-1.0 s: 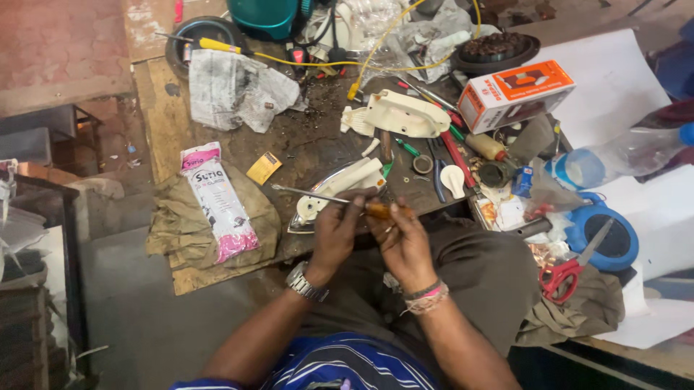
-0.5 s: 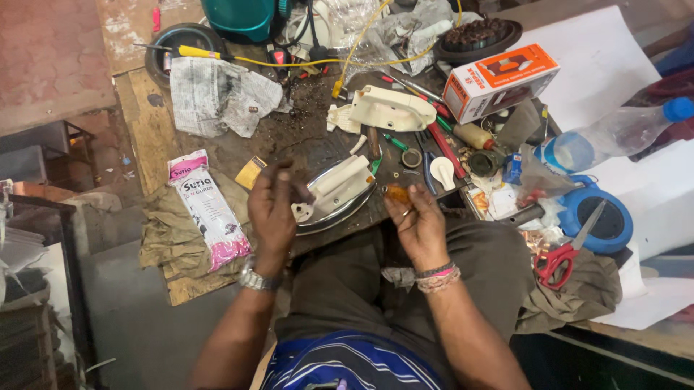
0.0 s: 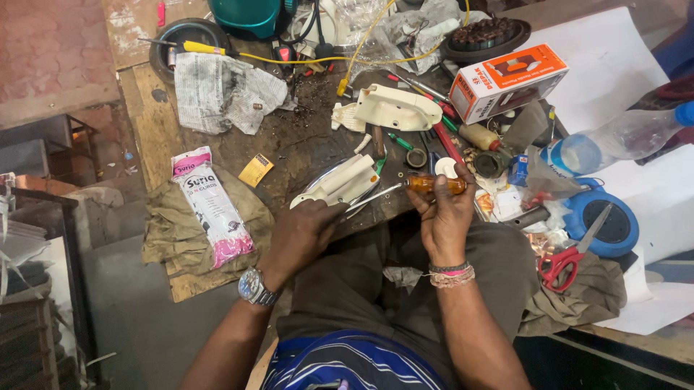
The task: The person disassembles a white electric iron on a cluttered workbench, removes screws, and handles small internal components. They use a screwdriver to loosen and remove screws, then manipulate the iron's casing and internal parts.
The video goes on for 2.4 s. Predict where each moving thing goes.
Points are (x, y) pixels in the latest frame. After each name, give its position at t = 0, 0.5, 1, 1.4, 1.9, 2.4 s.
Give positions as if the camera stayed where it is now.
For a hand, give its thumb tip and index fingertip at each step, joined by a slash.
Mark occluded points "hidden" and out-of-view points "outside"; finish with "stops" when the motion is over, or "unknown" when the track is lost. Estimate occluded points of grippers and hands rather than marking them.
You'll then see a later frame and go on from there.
orange-handled screwdriver: (406, 186) (393, 198) (380, 206) (403, 191) (432, 187) (399, 170)
left hand: (335, 224)/(344, 207) (343, 229)/(344, 224) (357, 221)/(361, 214) (360, 216)/(364, 192) (332, 222)/(313, 181) (336, 203)/(319, 173)
right hand: (442, 179)/(454, 167) (415, 188)/(430, 167) (402, 204)/(410, 177) (425, 181)/(456, 143) (500, 175)/(466, 164) (425, 155)/(410, 154)

